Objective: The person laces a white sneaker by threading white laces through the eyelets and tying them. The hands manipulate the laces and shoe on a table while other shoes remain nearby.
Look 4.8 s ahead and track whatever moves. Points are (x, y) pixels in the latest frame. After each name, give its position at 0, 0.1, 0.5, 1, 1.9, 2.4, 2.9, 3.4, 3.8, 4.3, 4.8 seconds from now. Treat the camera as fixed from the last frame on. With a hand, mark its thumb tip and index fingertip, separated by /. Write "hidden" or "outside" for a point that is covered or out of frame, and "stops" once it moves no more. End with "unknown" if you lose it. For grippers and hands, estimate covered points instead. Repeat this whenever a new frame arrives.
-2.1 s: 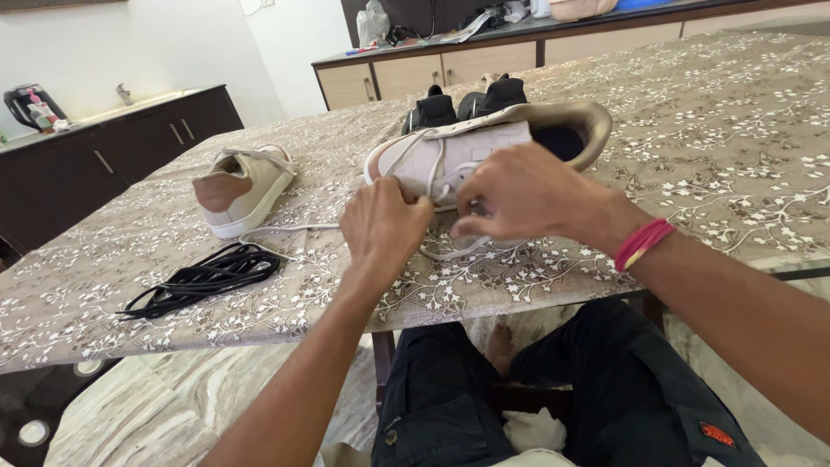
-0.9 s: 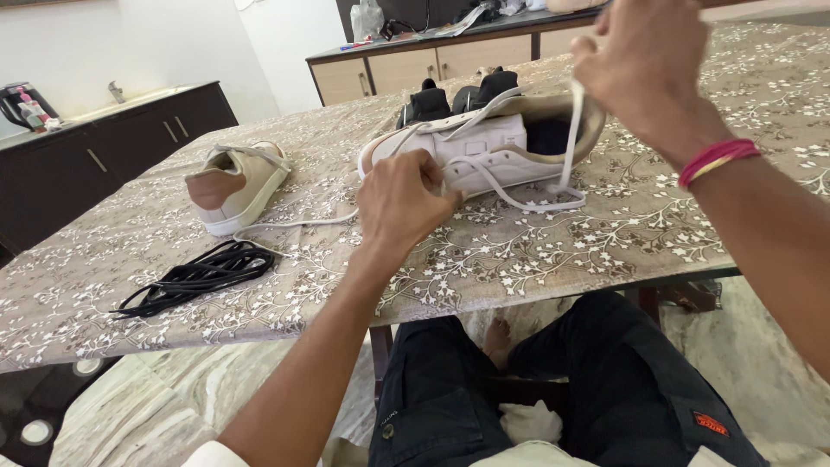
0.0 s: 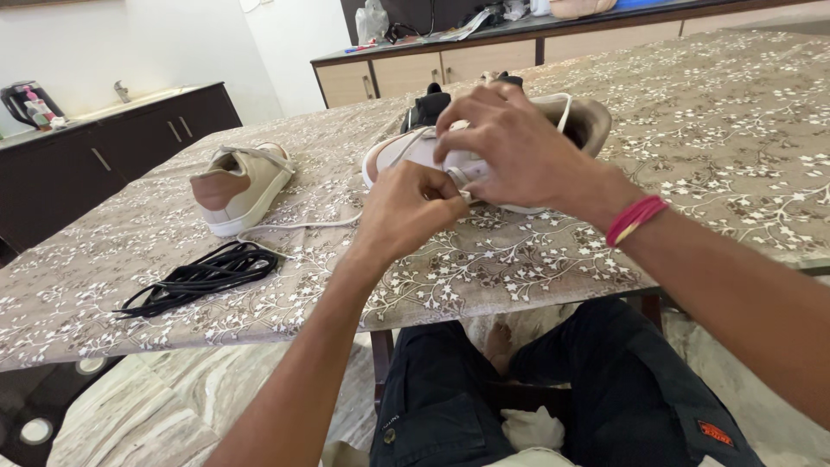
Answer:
white shoelace: (459, 179) (462, 176) (451, 197) (442, 206) (451, 211) (455, 193) (468, 191) (462, 205) (469, 207) (460, 226) (460, 223)
left hand: (458, 210)/(458, 212) (455, 199)/(452, 205) (432, 194)/(443, 178) (434, 189)/(446, 178) (439, 190)/(451, 178) (439, 174)/(446, 162) (438, 185)/(443, 174) (433, 173)/(437, 161) (436, 192)/(441, 171) (434, 188)/(439, 178) (439, 179)/(436, 173)
right hand: (463, 183)/(446, 160) (462, 182)/(450, 171) (460, 192)/(452, 187) (466, 206)/(454, 191) (460, 201)/(449, 195) (452, 184)/(458, 165) (446, 174)/(451, 160) (451, 180)/(454, 166) (447, 180)/(457, 171) (445, 191)/(445, 177) (454, 189)/(453, 173)

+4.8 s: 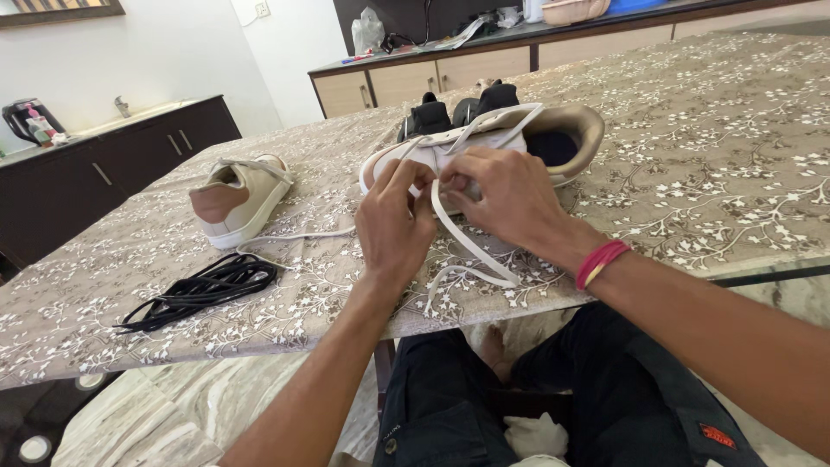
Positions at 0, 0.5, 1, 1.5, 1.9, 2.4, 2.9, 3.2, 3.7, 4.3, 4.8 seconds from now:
white shoelace: (454, 230) (427, 247) (426, 244) (432, 251) (425, 254) (442, 257) (423, 262) (432, 266) (446, 264) (458, 273) (471, 276)
left hand: (432, 186)/(429, 180) (442, 196)/(442, 187) (449, 189)/(444, 181) (436, 195)/(438, 182) (440, 189)/(438, 182) (437, 196)/(434, 180) (428, 183)/(432, 177) (447, 189)/(449, 179) (428, 196)/(431, 176) (432, 182)/(440, 175) (440, 187)/(435, 171)
right hand: (447, 196)/(446, 180) (445, 208)/(441, 197) (449, 197)/(453, 180) (446, 201)/(440, 189) (457, 186)/(453, 174) (454, 188)/(445, 182) (451, 196)/(453, 177) (449, 198)/(446, 183) (451, 194)/(440, 185) (450, 199)/(452, 180) (458, 196)/(446, 183)

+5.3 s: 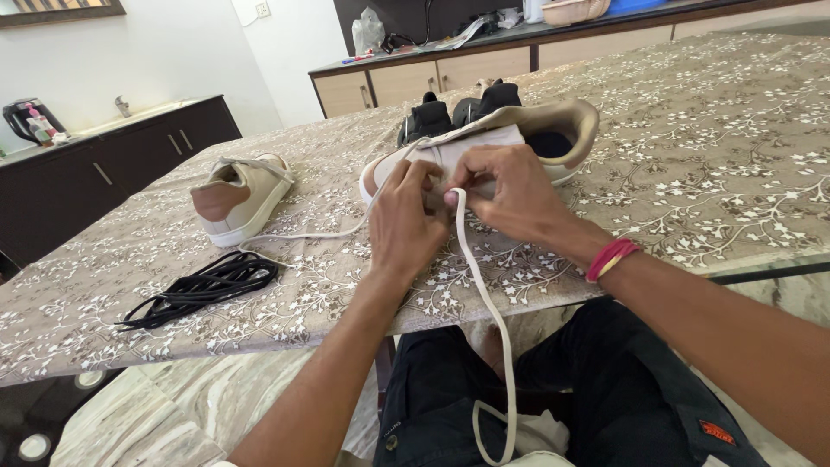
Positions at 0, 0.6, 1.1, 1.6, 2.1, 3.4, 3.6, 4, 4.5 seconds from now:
white shoelace: (477, 276) (482, 266) (562, 86) (556, 151) (549, 229) (486, 239) stops
left hand: (446, 197)/(433, 181) (452, 190)/(443, 192) (439, 191)/(437, 191) (437, 197)/(436, 186) (473, 170)/(438, 117) (427, 169)/(413, 181) (409, 175)/(397, 188) (442, 186)/(426, 171) (446, 158)/(446, 158)
right hand: (451, 196)/(450, 192) (458, 169)/(453, 167) (655, 2)/(646, 17) unknown

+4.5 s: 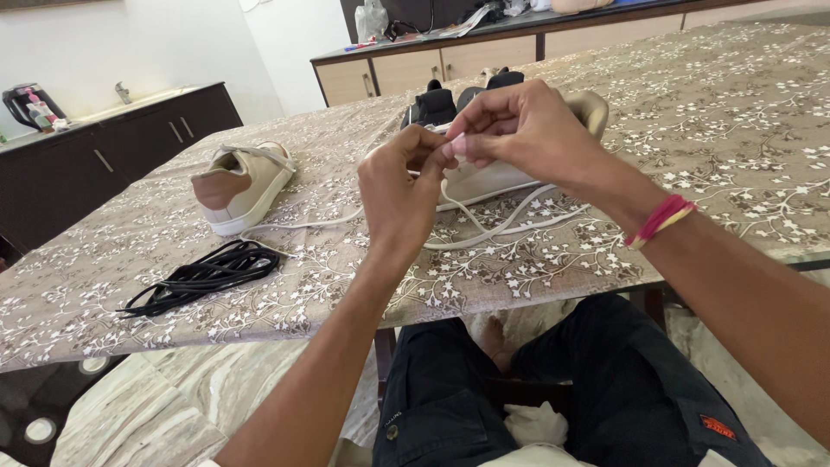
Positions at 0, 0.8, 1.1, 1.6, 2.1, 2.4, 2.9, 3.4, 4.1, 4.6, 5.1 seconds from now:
left hand: (450, 148)/(449, 148) (461, 147)/(451, 142) (462, 151)/(459, 154) (454, 147)/(445, 148) (439, 142)/(433, 124) (441, 136)/(434, 118) (439, 123)/(437, 121) (439, 120)/(433, 120) (441, 121)/(435, 123) (443, 124)/(438, 123) (441, 133)/(440, 123)
right hand: (458, 146)/(454, 136) (461, 118)/(462, 118) (470, 108)/(468, 108) (514, 72)/(514, 60) (476, 124)/(477, 112) (465, 140)/(473, 123) (462, 142)/(460, 132) (463, 132)/(474, 123) (459, 127)/(462, 124) (459, 125)/(476, 116) (452, 112)/(474, 111)

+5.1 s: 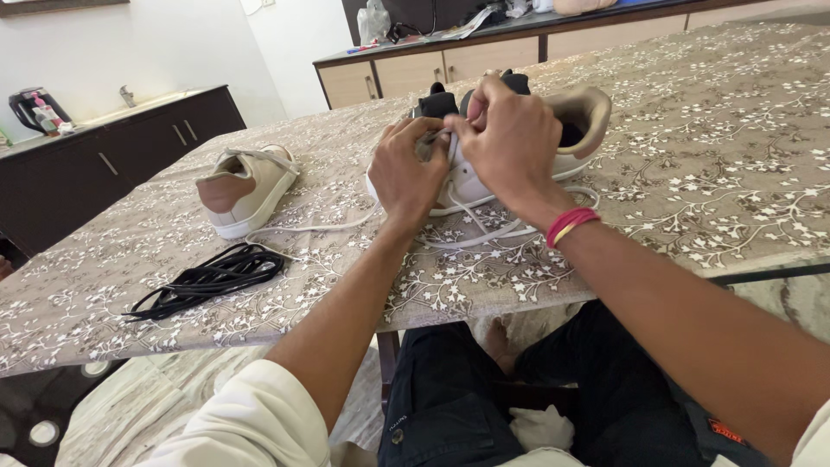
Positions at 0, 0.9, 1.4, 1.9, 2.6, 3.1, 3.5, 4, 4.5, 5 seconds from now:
white shoelace: (485, 235) (486, 235) (487, 235) (487, 237) (486, 236) (477, 231) (465, 210) (462, 208) (462, 205) (464, 199)
left hand: (444, 137)/(443, 128) (453, 158)/(441, 153) (447, 152)/(440, 147) (435, 138)/(430, 139) (432, 136)/(442, 129) (455, 113)/(449, 112) (442, 71)/(433, 71) (457, 116)/(452, 111) (456, 119)/(452, 119) (443, 97)/(439, 98)
right hand: (455, 117)/(476, 116) (460, 126)/(463, 116) (460, 87)/(464, 98) (459, 110)/(465, 110) (458, 119)/(464, 114) (448, 87)/(451, 87) (457, 118)/(460, 107) (459, 114)/(461, 104) (460, 100)/(460, 100) (461, 123)/(462, 111)

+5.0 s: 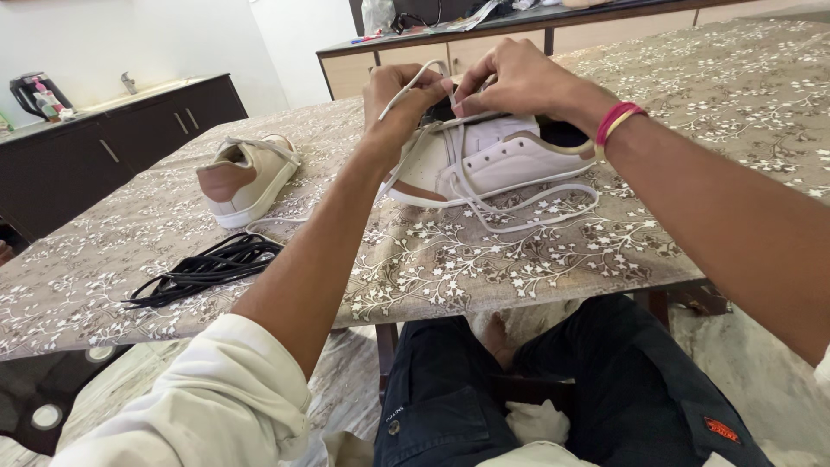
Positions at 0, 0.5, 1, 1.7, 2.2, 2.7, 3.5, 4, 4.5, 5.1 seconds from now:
white shoelace: (467, 191) (474, 179) (467, 160) (466, 157) (469, 157) (471, 153) (480, 162) stops
left hand: (447, 85)/(443, 87) (462, 110)/(459, 113) (443, 92)/(447, 88) (448, 107)/(454, 104) (443, 87)/(442, 82) (460, 109)/(457, 111) (453, 111)/(450, 93) (444, 90)/(441, 84) (455, 110)/(453, 100) (443, 101)/(447, 91)
right hand: (465, 113)/(466, 100) (468, 95)/(468, 84) (465, 109)/(467, 95) (465, 90)/(468, 82) (463, 105)/(467, 96) (465, 86)/(467, 80) (469, 83)/(467, 79) (467, 108)/(468, 99) (466, 89)/(465, 80) (469, 109)/(467, 99)

